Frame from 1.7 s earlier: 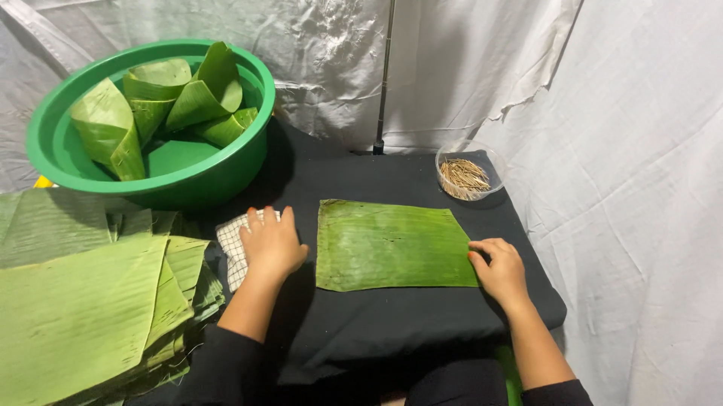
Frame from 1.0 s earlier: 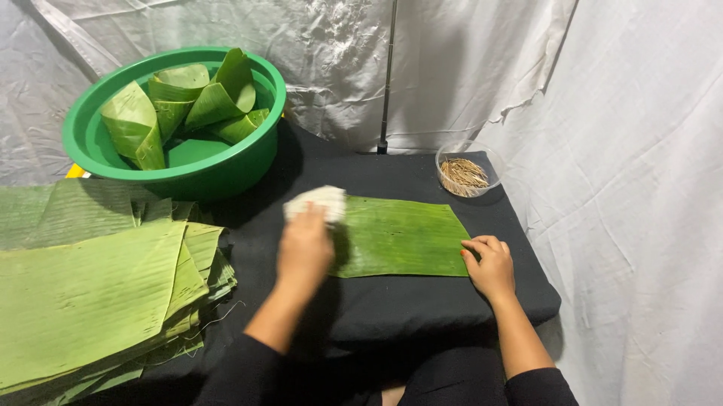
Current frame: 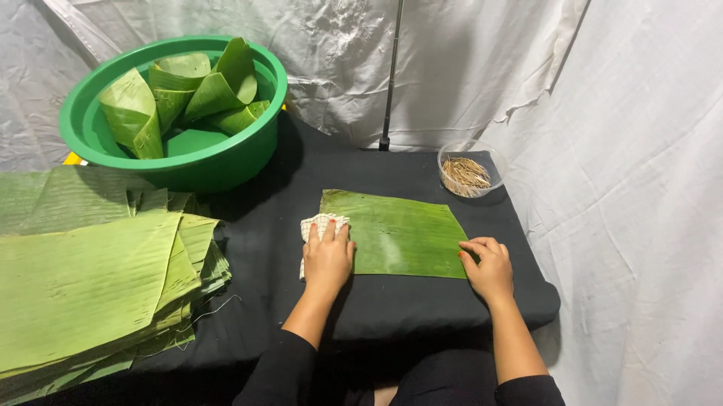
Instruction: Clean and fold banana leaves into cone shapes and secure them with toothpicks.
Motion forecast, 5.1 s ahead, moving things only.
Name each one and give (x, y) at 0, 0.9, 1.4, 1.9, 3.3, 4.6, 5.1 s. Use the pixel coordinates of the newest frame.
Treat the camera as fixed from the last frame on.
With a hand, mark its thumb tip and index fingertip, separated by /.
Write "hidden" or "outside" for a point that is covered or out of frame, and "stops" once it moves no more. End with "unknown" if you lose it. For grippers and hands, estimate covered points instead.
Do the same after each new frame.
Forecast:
white checkered cloth: (322, 235) (341, 217) (382, 204) (338, 201) (354, 225) (358, 225) (373, 243)
left hand: (352, 245)/(346, 228) (371, 231)/(369, 219) (407, 220)/(406, 209) (368, 216)/(364, 204) (374, 244)/(369, 224) (379, 239)/(373, 222) (331, 262)/(323, 233)
right hand: (462, 255)/(461, 247) (462, 257)/(460, 248) (461, 257)/(460, 248) (460, 258)/(459, 249) (463, 255)/(461, 245) (463, 256)/(461, 246) (450, 245)/(450, 239)

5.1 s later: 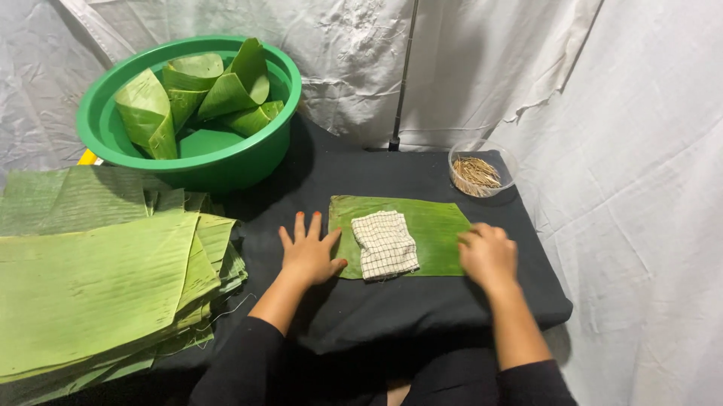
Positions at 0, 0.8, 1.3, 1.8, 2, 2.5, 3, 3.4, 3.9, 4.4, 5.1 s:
white checkered cloth: (385, 244) (464, 239) (391, 227) (451, 227) (437, 224) (416, 212) (378, 236) (444, 240) (393, 235) (463, 247) (422, 230)
right hand: (461, 245)/(462, 240) (465, 247)/(456, 232) (385, 237)/(372, 226) (446, 234)/(440, 220) (437, 221)/(432, 214) (413, 217)/(410, 203) (379, 236)/(374, 228) (439, 254)/(440, 231) (388, 250)/(381, 231) (458, 259)/(456, 239) (415, 242)/(410, 225)

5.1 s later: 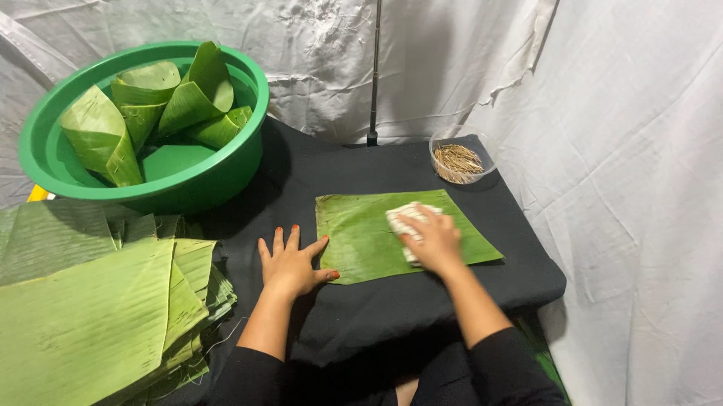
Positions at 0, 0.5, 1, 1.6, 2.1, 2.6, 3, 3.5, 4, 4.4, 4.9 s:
white checkered cloth: (412, 224) (495, 218) (497, 224) (503, 222) (516, 224) stops
green banana leaf sheet: (395, 235) (395, 235) (395, 235) (393, 232) (389, 222) (396, 226) (389, 243) (380, 244) (387, 234) (378, 226) (370, 228)
left hand: (337, 272)/(325, 239) (339, 271)/(325, 239) (333, 283)/(335, 273) (319, 270)/(322, 266) (322, 244)/(326, 238) (304, 222)/(311, 216) (305, 203)/(307, 196) (310, 206)/(312, 200) (316, 247)/(298, 228) (293, 219)/(276, 195) (313, 221)/(277, 208)
right hand: (404, 235)/(398, 218) (495, 230)/(488, 214) (491, 237)/(495, 214) (487, 239)/(483, 225) (480, 249)/(474, 241) (500, 228)/(499, 223) (484, 209)/(484, 203) (460, 213)/(464, 205) (474, 208)/(476, 203) (468, 213)/(468, 212) (464, 221)/(464, 215)

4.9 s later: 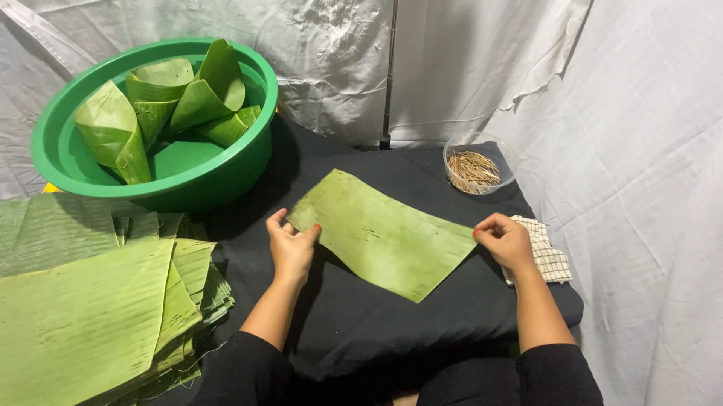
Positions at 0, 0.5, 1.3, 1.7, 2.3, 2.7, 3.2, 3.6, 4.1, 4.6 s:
green banana leaf sheet: (380, 237) (381, 237) (392, 244) (395, 246) (405, 246) (406, 241) (408, 240) (408, 234) (391, 217) (386, 215)
left hand: (320, 228)/(285, 212) (341, 249)/(319, 223) (328, 238)/(343, 212) (334, 248)/(359, 218) (359, 263)/(381, 246) (375, 317)/(392, 268) (352, 283)/(386, 263) (367, 269)/(381, 257) (343, 233)/(347, 246) (344, 237)/(337, 247)
right hand: (478, 235)/(478, 229) (477, 243)/(468, 239) (464, 246)/(458, 238) (466, 225)/(456, 218) (413, 232)/(407, 220) (424, 230)/(414, 221) (429, 226)/(419, 220) (428, 228)/(418, 219) (433, 225)/(418, 224) (416, 229)/(428, 187)

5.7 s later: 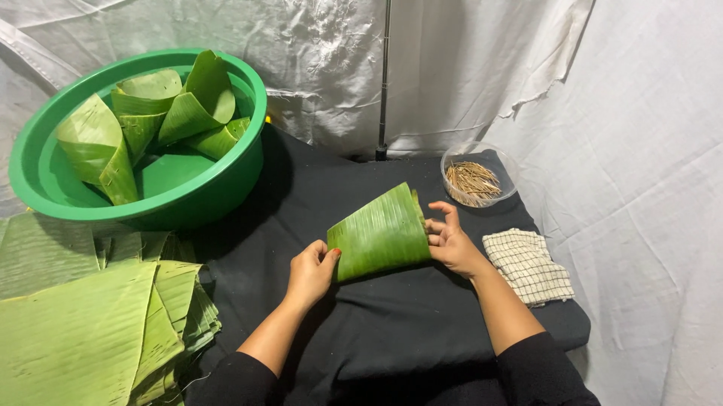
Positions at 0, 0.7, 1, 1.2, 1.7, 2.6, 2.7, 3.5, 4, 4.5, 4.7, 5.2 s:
green banana leaf sheet: (382, 236) (380, 235) (380, 236) (381, 233) (389, 240) (356, 258) (356, 262) (320, 235) (314, 231) (351, 241) (350, 254) (344, 267)
left hand: (337, 254)/(331, 265) (336, 252)/(330, 264) (337, 252)/(332, 263) (336, 251)/(331, 263) (343, 257)/(337, 261) (362, 306)/(369, 269) (361, 305)/(367, 276) (344, 275)/(341, 254) (338, 260)/(347, 247) (349, 262)/(319, 214) (366, 282)/(353, 262) (360, 270)/(361, 264)
right hand: (417, 251)/(428, 205) (416, 245)/(425, 202) (414, 249)/(413, 219) (414, 250)/(412, 240) (412, 260)/(413, 258) (365, 258)/(373, 266) (364, 255)/(375, 266) (366, 246)/(373, 236) (346, 281)/(351, 277) (381, 294)/(389, 291) (397, 295)/(402, 292) (389, 280)/(388, 276)

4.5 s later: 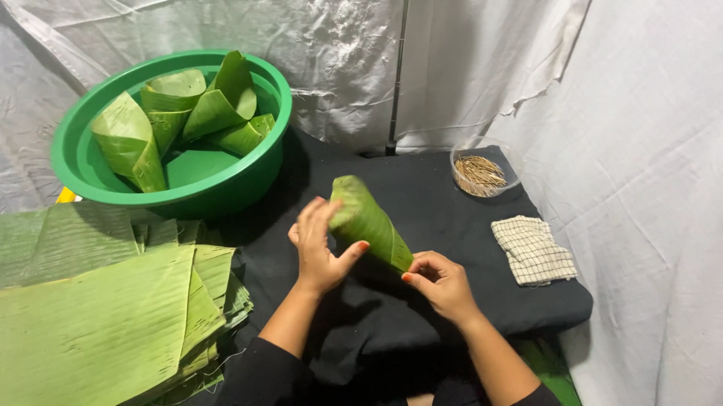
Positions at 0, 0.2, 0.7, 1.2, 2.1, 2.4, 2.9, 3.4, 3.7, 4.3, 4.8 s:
green banana leaf sheet: (371, 228) (371, 240) (366, 252) (378, 254) (404, 212) (438, 218) (436, 224) (425, 219) (427, 215) (428, 211) (436, 211)
left hand: (373, 246)/(343, 201) (387, 265)/(372, 248) (381, 255)/(381, 249) (379, 245)/(376, 243) (429, 207)/(419, 210) (460, 221)/(447, 223) (465, 231)/(451, 231) (455, 221)/(442, 222) (452, 217)/(440, 221) (455, 214)/(442, 217) (458, 214)/(447, 213)
right hand: (400, 277)/(408, 275) (416, 277)/(420, 274) (409, 263)/(408, 258) (407, 254)/(407, 254) (464, 235)/(455, 227) (521, 192)/(515, 187) (472, 174)/(469, 175) (484, 210)/(478, 205) (474, 215)/(468, 212) (473, 213)/(469, 203) (475, 211)/(481, 213)

